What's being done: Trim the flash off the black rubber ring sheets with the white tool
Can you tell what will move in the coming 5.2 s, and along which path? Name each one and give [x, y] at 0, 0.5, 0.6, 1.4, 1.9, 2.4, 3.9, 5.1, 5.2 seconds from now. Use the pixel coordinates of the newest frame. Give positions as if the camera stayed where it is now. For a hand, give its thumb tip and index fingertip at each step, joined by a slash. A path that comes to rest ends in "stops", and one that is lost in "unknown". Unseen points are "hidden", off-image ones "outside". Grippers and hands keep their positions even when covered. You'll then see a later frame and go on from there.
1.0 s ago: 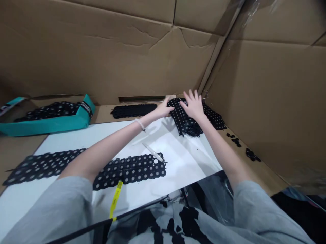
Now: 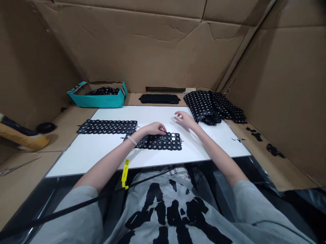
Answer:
black rubber ring sheet: [154, 141] [154, 136] [156, 135] [156, 136] [161, 128] [147, 127] stops
black rubber ring sheet: [107, 127] [107, 127] [109, 126] [98, 137] stops
small black rubber ring: hidden hidden hidden hidden hidden hidden [156, 115] [143, 113] [143, 113]
left hand: [165, 134]/[165, 133] [136, 120]/[132, 119] [129, 121]/[125, 121] [145, 125]/[144, 122] [151, 130]/[150, 129] [144, 120]/[145, 116] [157, 115]/[157, 117] [165, 122]/[162, 122] [163, 120]/[161, 121]
right hand: [175, 117]/[174, 117] [172, 130]/[171, 130] [172, 130]/[172, 130] [171, 129]/[170, 130] [174, 119]/[173, 119] [161, 121]/[161, 121] stops

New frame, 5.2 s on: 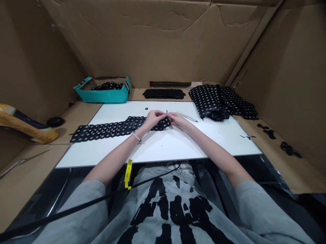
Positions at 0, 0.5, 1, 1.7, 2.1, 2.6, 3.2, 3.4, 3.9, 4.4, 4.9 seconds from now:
small black rubber ring: hidden [155, 110] [150, 109] [155, 100] [155, 100] [155, 100] [156, 100] [155, 100] [152, 102] [150, 104] [150, 104]
left hand: [166, 116]/[164, 116] [158, 110]/[157, 111] [150, 111]/[149, 105] [167, 120]/[166, 118] [164, 116]/[163, 116] [148, 110]/[146, 108] [156, 102]/[154, 100] [155, 102]/[153, 100] [152, 106]/[152, 103] [162, 119]/[160, 117] [166, 122]/[164, 121]
right hand: [164, 114]/[165, 117] [165, 115]/[167, 116] [166, 118]/[169, 115] [165, 117]/[167, 115] [164, 117]/[167, 120] [165, 119]/[166, 120] [164, 119]/[166, 120] [164, 118]/[165, 120] [166, 120]/[168, 117] [167, 122]/[168, 119] [164, 121]/[165, 118]

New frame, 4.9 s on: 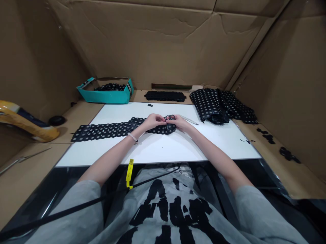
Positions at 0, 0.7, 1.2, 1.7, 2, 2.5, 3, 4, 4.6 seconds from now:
small black rubber ring: hidden [163, 120] [146, 113] [147, 110] stops
left hand: [167, 124]/[165, 123] [162, 122]/[162, 121] [148, 113]/[148, 112] [146, 111]/[147, 105] [158, 121]/[159, 120] [163, 122]/[163, 119] [165, 123]/[164, 121] [142, 111]/[143, 108] [163, 122]/[161, 121]
right hand: [166, 122]/[167, 120] [165, 124]/[166, 120] [168, 125]/[168, 122] [168, 123]/[169, 123] [172, 121]/[171, 120] [165, 121]/[166, 124] [164, 119]/[166, 124] [164, 125]/[169, 125] [167, 124]/[164, 124]

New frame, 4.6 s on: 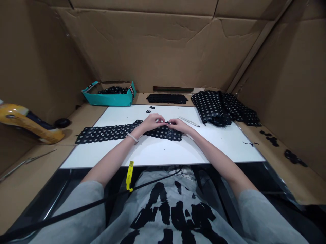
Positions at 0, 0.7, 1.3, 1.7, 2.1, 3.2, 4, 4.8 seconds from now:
left hand: [165, 124]/[163, 124] [166, 129]/[165, 130] [160, 121]/[159, 124] [142, 114]/[143, 113] [159, 120]/[161, 118] [163, 123]/[164, 121] [164, 124]/[165, 125] [150, 118]/[150, 115]
right hand: [169, 127]/[166, 127] [168, 128]/[168, 129] [167, 126]/[172, 127] [169, 131]/[175, 131] [169, 129]/[172, 131] [166, 126]/[170, 128] stops

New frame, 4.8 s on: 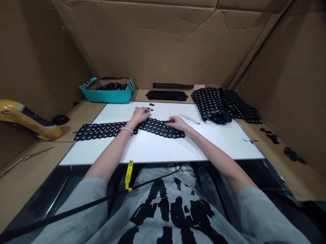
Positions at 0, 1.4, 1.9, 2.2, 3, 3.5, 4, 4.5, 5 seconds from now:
left hand: [150, 114]/[150, 112] [169, 125]/[164, 123] [166, 123]/[165, 124] [162, 121]/[160, 121] [146, 112]/[146, 107] [165, 122]/[166, 120] [167, 123]/[165, 120] [147, 110]/[147, 110] [152, 113]/[153, 109]

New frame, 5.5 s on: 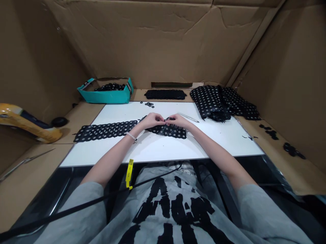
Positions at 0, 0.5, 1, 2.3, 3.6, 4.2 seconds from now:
left hand: [166, 124]/[164, 124] [154, 113]/[153, 114] unknown

